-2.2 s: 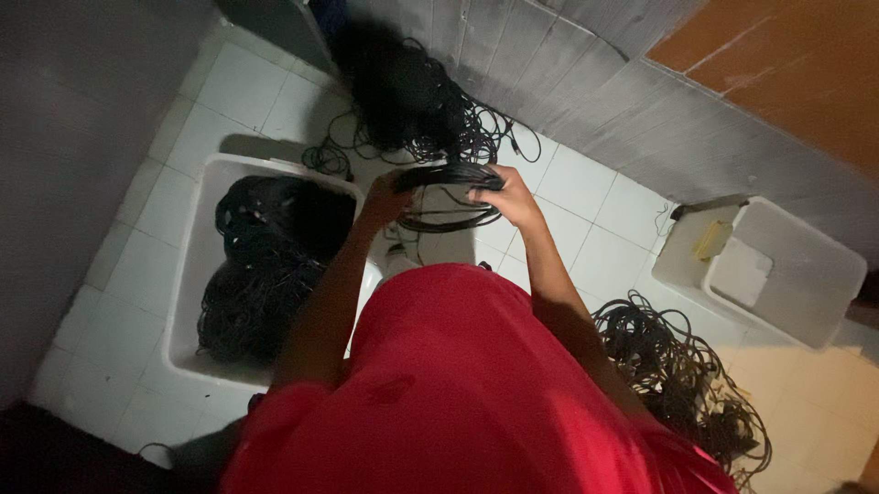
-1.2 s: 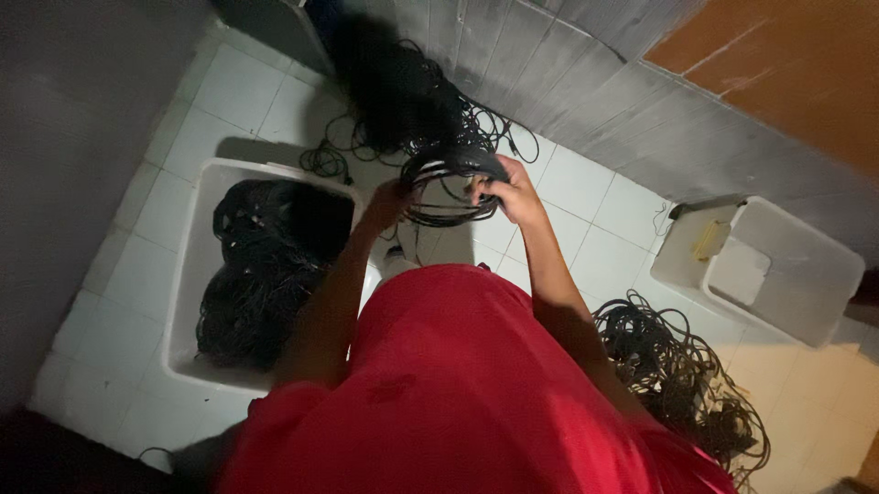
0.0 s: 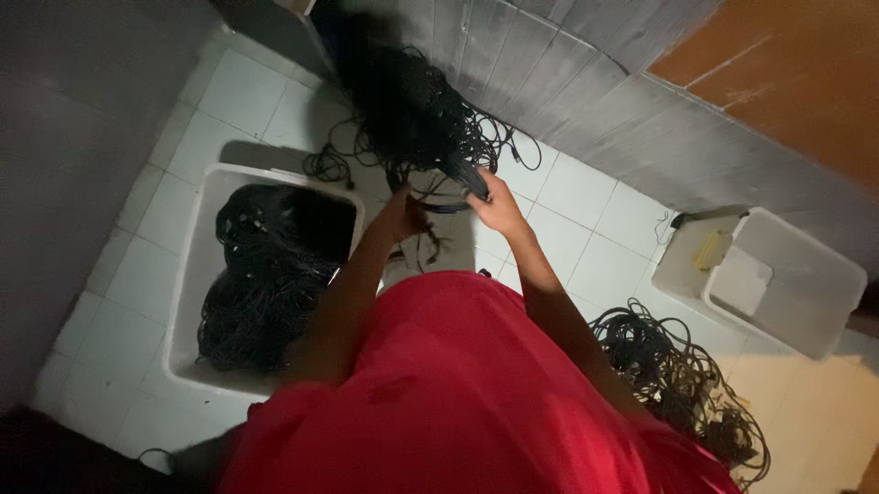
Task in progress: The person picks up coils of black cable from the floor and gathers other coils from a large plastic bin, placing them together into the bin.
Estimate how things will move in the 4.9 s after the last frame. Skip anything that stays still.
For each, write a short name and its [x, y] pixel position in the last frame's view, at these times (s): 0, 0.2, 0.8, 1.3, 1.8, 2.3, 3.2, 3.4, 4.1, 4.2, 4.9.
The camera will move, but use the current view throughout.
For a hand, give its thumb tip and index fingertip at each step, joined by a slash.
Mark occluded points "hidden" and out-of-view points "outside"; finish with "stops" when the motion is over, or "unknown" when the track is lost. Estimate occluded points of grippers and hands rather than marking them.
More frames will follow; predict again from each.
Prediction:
black cable coil: [438, 176] [434, 177] [436, 176] [445, 185] [445, 195] [455, 181] [456, 180] [440, 184] [428, 185] [433, 185] [397, 198]
left hand: [408, 182]/[423, 200] [433, 196]/[429, 196] [424, 169]/[432, 178] [438, 192]/[399, 145] [399, 184]/[417, 187] [420, 223]/[425, 215] [438, 243]/[424, 230] [415, 204]/[395, 187] [363, 173]/[390, 166] [366, 168]/[388, 164] [335, 201]/[371, 212]
right hand: [468, 194]/[468, 181] [458, 195]/[462, 186] [458, 203]/[456, 197] [466, 182]/[471, 183] [488, 177]/[483, 180] [503, 164]/[501, 171] [499, 159]/[502, 178] [487, 165]/[491, 184] [475, 177]/[486, 196] [480, 175]/[490, 194] [443, 182]/[454, 195]

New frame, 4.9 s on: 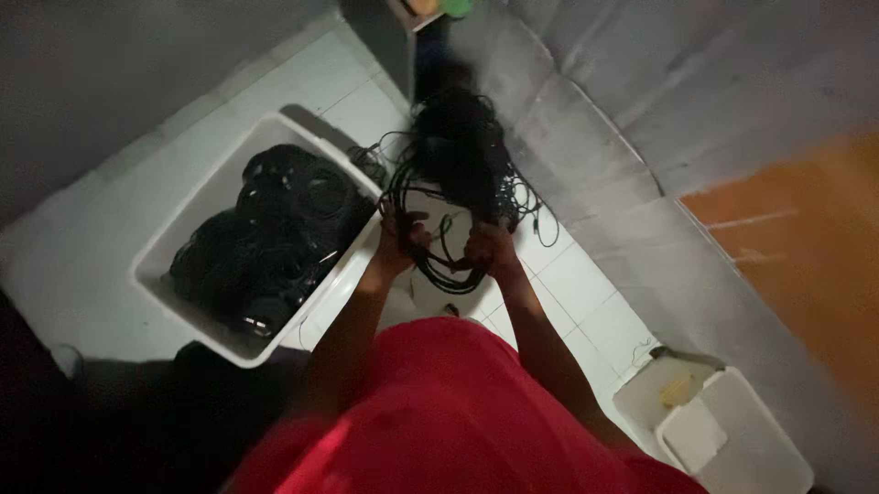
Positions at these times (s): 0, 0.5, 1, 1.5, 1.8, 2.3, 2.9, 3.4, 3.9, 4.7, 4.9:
black cable coil: [438, 222] [348, 213] [272, 207] [239, 177] [235, 179] [260, 195] [269, 190] [277, 199] [278, 201] [285, 209] hidden
left hand: [383, 201]/[409, 224] [279, 217]/[306, 233] [219, 225]/[243, 229] [203, 212]/[221, 210] [198, 212]/[216, 210] [226, 204]/[228, 211] [250, 194]/[234, 191] [259, 205]/[235, 199] [280, 203]/[252, 207] [277, 209]/[257, 208] [292, 223]/[279, 210]
right hand: [485, 225]/[489, 240] [388, 207]/[397, 213] [292, 184]/[309, 188] [256, 153]/[265, 157] [242, 150]/[252, 154] [261, 167]/[272, 165] [275, 183]/[270, 161] [289, 190]/[281, 174] [279, 186]/[269, 170] [288, 199]/[280, 179] [295, 211]/[291, 188]

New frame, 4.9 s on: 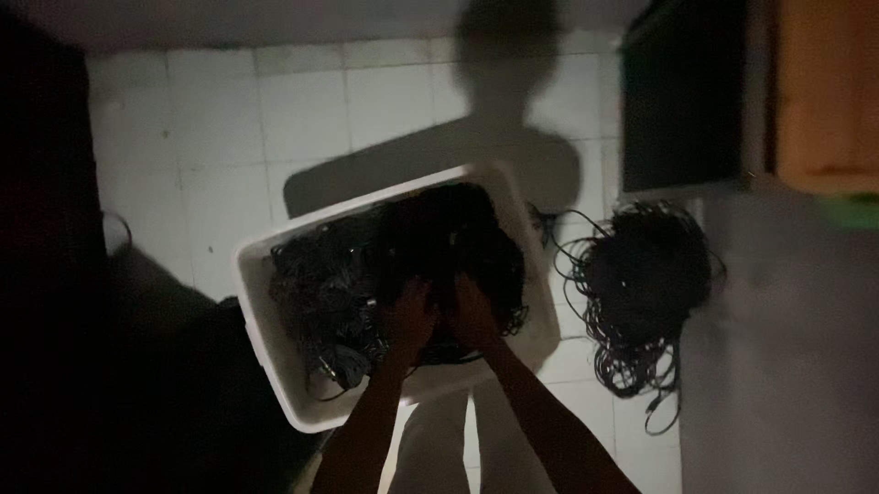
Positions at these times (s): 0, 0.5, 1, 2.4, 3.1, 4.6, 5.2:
thick black cable coil: hidden hidden hidden [611, 340] [706, 454] outside outside
left hand: [430, 309]/[424, 282] [498, 378]/[501, 354] [562, 473]/[566, 454] [592, 348]/[592, 337] outside/[677, 468] outside outside
right hand: [445, 306]/[456, 274] [507, 388]/[531, 364] outside/[580, 482] [592, 347]/[609, 341] [693, 467]/[689, 472] outside outside

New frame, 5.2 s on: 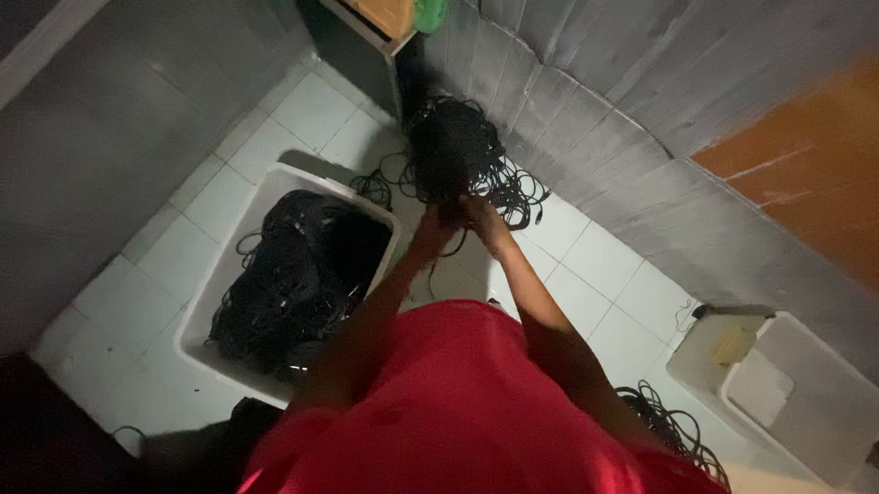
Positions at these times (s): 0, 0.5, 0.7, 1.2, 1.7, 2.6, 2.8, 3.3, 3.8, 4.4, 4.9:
thick black cable coil: [452, 209] [471, 223] [469, 221] [462, 221] [460, 221] [456, 218] [454, 221] [450, 226] [445, 225] [447, 222] [451, 212]
left hand: [458, 210]/[461, 210] [469, 232]/[470, 223] [461, 222]/[458, 212] [451, 206]/[439, 188] [432, 194]/[432, 194] [428, 184]/[425, 195] [441, 199]/[437, 209] [438, 210]/[436, 219] [432, 205]/[433, 213] [438, 194]/[439, 201] [437, 181]/[440, 186]
right hand: [463, 204]/[457, 200] [475, 214]/[468, 204] [482, 223]/[474, 216] [486, 230]/[487, 223] [486, 226]/[485, 223] [471, 225]/[474, 223] [465, 225]/[465, 223] [464, 226]/[463, 224] [470, 234]/[465, 221] [469, 227]/[463, 205] [465, 220]/[462, 198]

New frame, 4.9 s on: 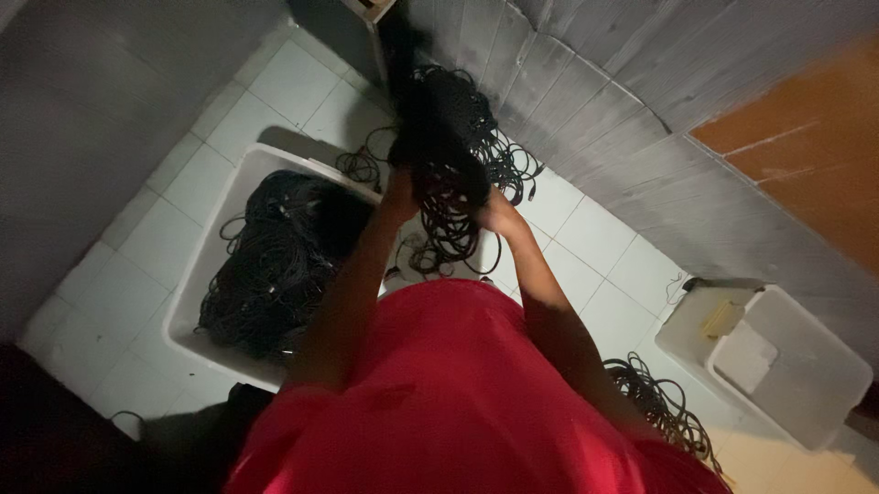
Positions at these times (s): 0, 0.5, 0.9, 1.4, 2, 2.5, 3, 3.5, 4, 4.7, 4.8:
thick black cable coil: [442, 195] [451, 194] [457, 195] [456, 190] [455, 183] [450, 189] [459, 203] [462, 197] [455, 192] [444, 184] [442, 182]
left hand: [426, 161]/[429, 167] [418, 152]/[424, 158] [431, 173]/[439, 176] [446, 187]/[452, 178] [424, 169]/[430, 161] [426, 170]/[416, 153] [436, 201]/[440, 200] [430, 214]/[430, 221] [426, 187]/[427, 195] [429, 165]/[439, 169] [421, 163]/[433, 166]
right hand: [457, 203]/[453, 180] [470, 200]/[468, 186] [480, 200]/[485, 193] [471, 195]/[476, 195] [474, 196]/[478, 190] [478, 211]/[482, 206] [482, 191]/[492, 197] [486, 177]/[493, 184] [476, 192]/[482, 191] [455, 209]/[456, 200] [453, 208]/[455, 202]

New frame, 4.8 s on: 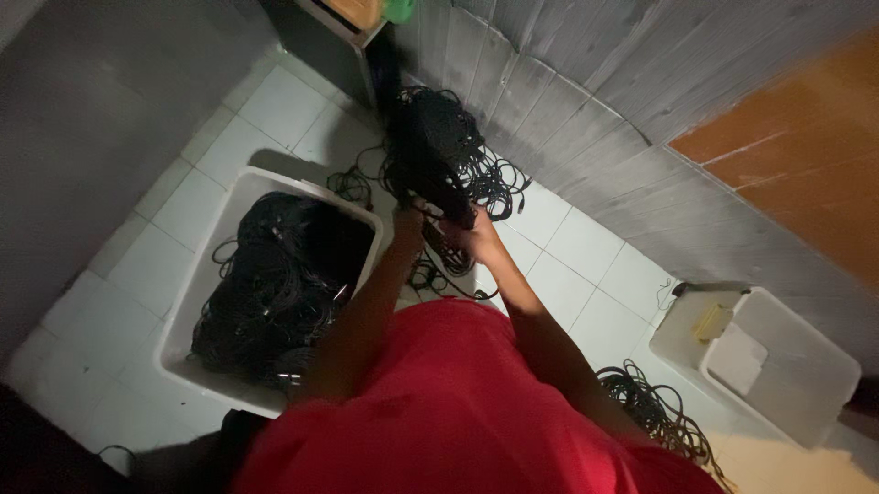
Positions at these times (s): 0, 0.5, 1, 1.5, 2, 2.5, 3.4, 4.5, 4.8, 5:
thick black cable coil: [435, 203] [422, 196] [418, 196] [431, 191] [430, 200] [432, 200] [429, 205] [431, 224] stops
left hand: [414, 185]/[426, 188] [388, 178]/[403, 178] [386, 181]/[400, 185] [396, 172]/[415, 167] [398, 190]/[414, 184] [405, 190]/[418, 189] [416, 201]/[429, 197] [408, 224]/[414, 219] [413, 228]/[412, 218] [414, 234]/[409, 220]
right hand: [447, 228]/[448, 222] [448, 220]/[449, 223] [452, 213]/[451, 202] [456, 207]/[456, 200] [456, 207]/[460, 205] [452, 223]/[450, 205] [447, 219]/[446, 207] [445, 226]/[448, 215] [443, 226]/[451, 213] [442, 232]/[453, 211]

